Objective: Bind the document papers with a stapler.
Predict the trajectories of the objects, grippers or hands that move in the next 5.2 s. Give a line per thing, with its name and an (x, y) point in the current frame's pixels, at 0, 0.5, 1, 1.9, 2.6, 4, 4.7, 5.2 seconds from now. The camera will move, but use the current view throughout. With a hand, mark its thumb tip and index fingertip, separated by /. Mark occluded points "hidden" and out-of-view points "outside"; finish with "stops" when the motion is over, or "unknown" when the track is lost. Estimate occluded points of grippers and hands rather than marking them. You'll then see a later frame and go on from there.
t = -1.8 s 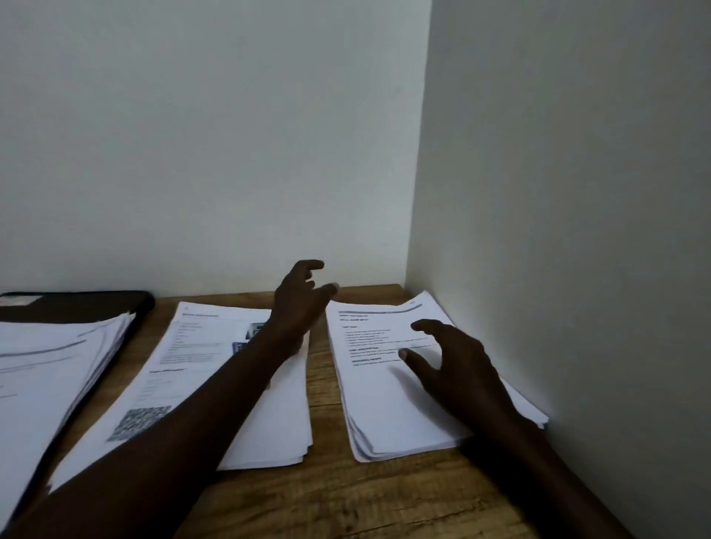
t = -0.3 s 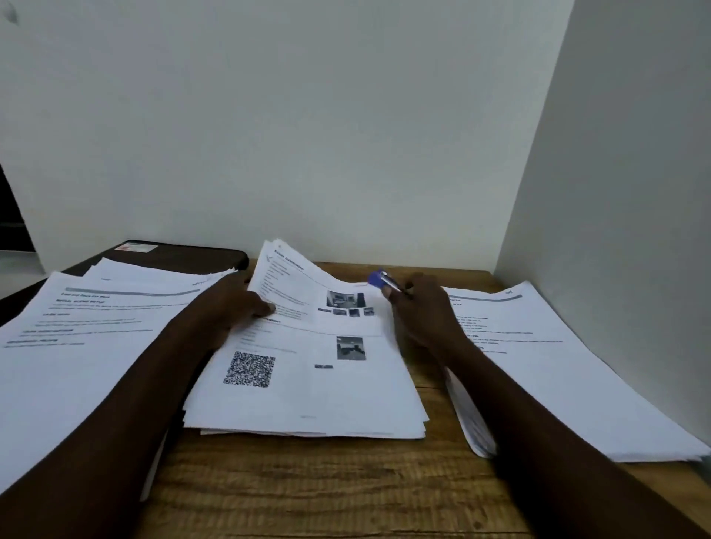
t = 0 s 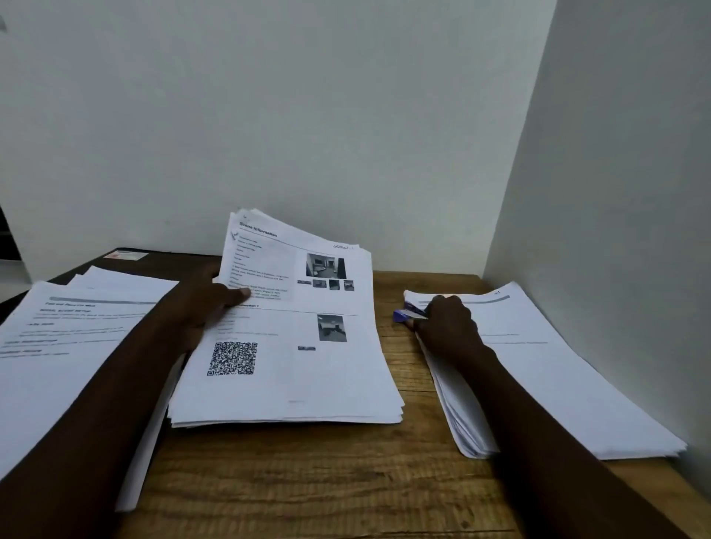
paper stack with photos and QR code: (291, 328) (324, 276) (322, 250) (330, 250) (330, 359) (326, 367) (329, 365) (327, 357)
small blue and silver stapler: (410, 316) (424, 321) (448, 330) (448, 330) hidden hidden hidden hidden
left hand: (246, 298)/(251, 280) (278, 220)/(283, 211) (276, 128)/(271, 98) (292, 208)/(295, 190) (273, 279)/(280, 274) (267, 279)/(271, 279) (265, 276)/(271, 274) (261, 272)/(266, 275)
right hand: (406, 317)/(425, 317) (385, 252)/(374, 251) (391, 136)/(387, 134) (387, 178)/(381, 168) (381, 268)/(373, 267) (387, 279)/(397, 282) (382, 276)/(408, 259) (390, 272)/(396, 267)

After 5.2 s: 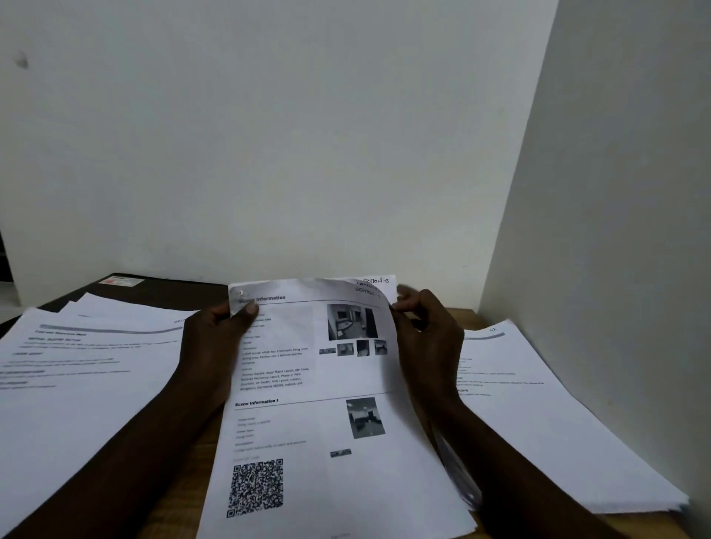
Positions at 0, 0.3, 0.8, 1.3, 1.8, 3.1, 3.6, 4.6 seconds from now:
paper stack with photos and QR code: (322, 398) (321, 398) (325, 401) (322, 397) (324, 400) (324, 402) (323, 397) (340, 292)
left hand: (258, 307)/(263, 309) (255, 306)/(261, 309) (261, 307)/(266, 306) (256, 306)/(259, 308) (259, 307)/(264, 308) (262, 306)/(268, 308) (257, 304)/(261, 307) (294, 191)/(299, 175)
right hand: (388, 310)/(393, 305) (391, 291)/(381, 309) (391, 313)/(407, 292) (382, 310)/(390, 313) (376, 314)/(405, 295) (384, 308)/(403, 295) (377, 295)/(394, 277) (380, 226)/(387, 203)

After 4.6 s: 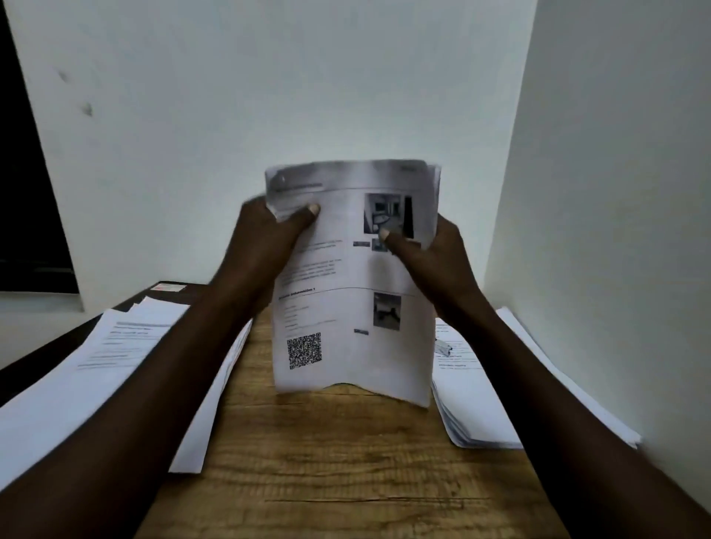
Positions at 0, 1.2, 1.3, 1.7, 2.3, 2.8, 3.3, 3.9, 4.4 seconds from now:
paper stack with photos and QR code: (353, 280) (351, 381) (347, 386) (336, 374) (328, 391) (332, 401) stops
small blue and silver stapler: (443, 348) hidden hidden (426, 334) (421, 313) (341, 298) (326, 309) (321, 311) (313, 314)
left hand: (317, 207)/(320, 195) (317, 305)/(322, 312) (311, 311)/(318, 315) (294, 296)/(304, 294) (304, 314)/(308, 323) (311, 319)/(306, 333) (311, 316)/(300, 333) (335, 326)/(323, 320) (329, 319)/(319, 320)
right hand: (381, 230)/(385, 212) (397, 330)/(388, 333) (408, 326)/(397, 324) (409, 337)/(414, 320) (421, 312)/(419, 324) (336, 308)/(335, 293) (329, 317)/(321, 300) (332, 313)/(323, 306) (326, 312)/(321, 304)

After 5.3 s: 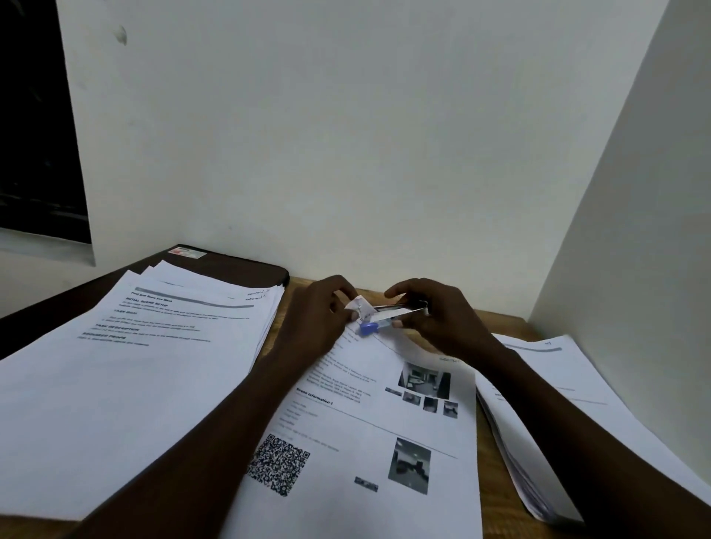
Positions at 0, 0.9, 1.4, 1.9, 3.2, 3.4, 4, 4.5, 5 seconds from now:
paper stack with photos and QR code: (369, 420) (364, 405) (366, 398) (483, 356) (564, 423) stops
text paper stack with gray header bar: (139, 372) (139, 372) (139, 372) (139, 372) (139, 372) (139, 372) (108, 400) (206, 357) (399, 178)
left hand: (357, 311)/(355, 302) (348, 298)/(340, 304) (344, 271)/(335, 278) (404, 294)/(404, 285) (437, 335)/(423, 325) (315, 292)/(306, 286) (131, 307)/(108, 304) (187, 280)/(199, 274) (359, 153)/(349, 136)
right hand: (392, 324)/(387, 298) (392, 317)/(392, 307) (445, 281)/(457, 277) (537, 328)/(531, 323) (473, 363)/(477, 350) (359, 329)/(377, 314) (233, 344)/(240, 346) (304, 321)/(303, 310) (442, 200)/(444, 179)

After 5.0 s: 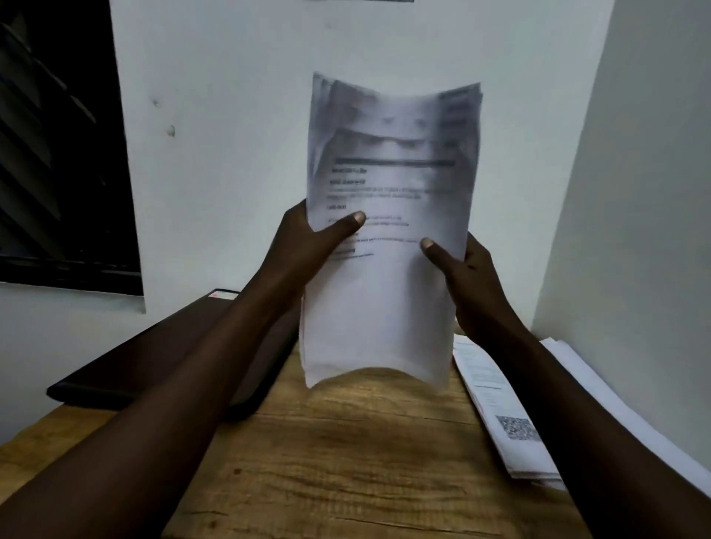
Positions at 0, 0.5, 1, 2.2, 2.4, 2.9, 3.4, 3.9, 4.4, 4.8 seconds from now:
text paper stack with gray header bar: (386, 239) (408, 297) (407, 290) (391, 396) (395, 402) (397, 400) (400, 393) (402, 393) (403, 393) (400, 388)
left hand: (362, 215)/(354, 202) (373, 242)/(372, 229) (368, 247)/(366, 238) (341, 320)/(346, 325) (342, 322)/(351, 325) (341, 321)/(349, 321) (338, 318)/(343, 320) (342, 318)/(346, 319) (342, 319)/(348, 320) (333, 316)/(337, 318)
right hand: (426, 239)/(426, 224) (440, 253)/(438, 239) (441, 263)/(433, 258) (431, 322)/(435, 329) (434, 330)/(439, 322) (434, 330)/(447, 319) (437, 328)/(441, 326) (432, 319)/(455, 310) (438, 315)/(450, 324) (433, 311)/(426, 335)

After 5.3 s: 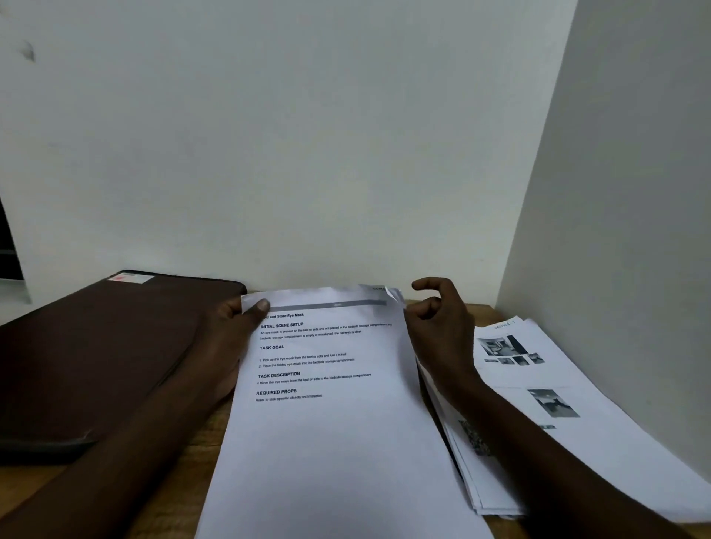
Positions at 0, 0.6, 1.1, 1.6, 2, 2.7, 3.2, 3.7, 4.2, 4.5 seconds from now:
text paper stack with gray header bar: (331, 406) (330, 403) (329, 403) (329, 402) (332, 406) (337, 244) (333, 254) (329, 371) (306, 413) (308, 409)
left hand: (269, 305)/(277, 307) (260, 301)/(265, 304) (265, 301)/(275, 302) (256, 299)/(261, 301) (269, 300)/(279, 301) (285, 125)/(304, 138) (296, 163)/(305, 169) (276, 275)/(285, 278) (260, 329)/(266, 338) (265, 330)/(270, 337)
right hand: (399, 299)/(413, 286) (394, 277)/(387, 317) (388, 299)/(405, 290) (373, 290)/(369, 313) (389, 292)/(397, 289) (419, 152)/(406, 87) (397, 127)/(390, 116) (390, 255)/(384, 243) (392, 309)/(383, 298) (337, 319)/(349, 302)

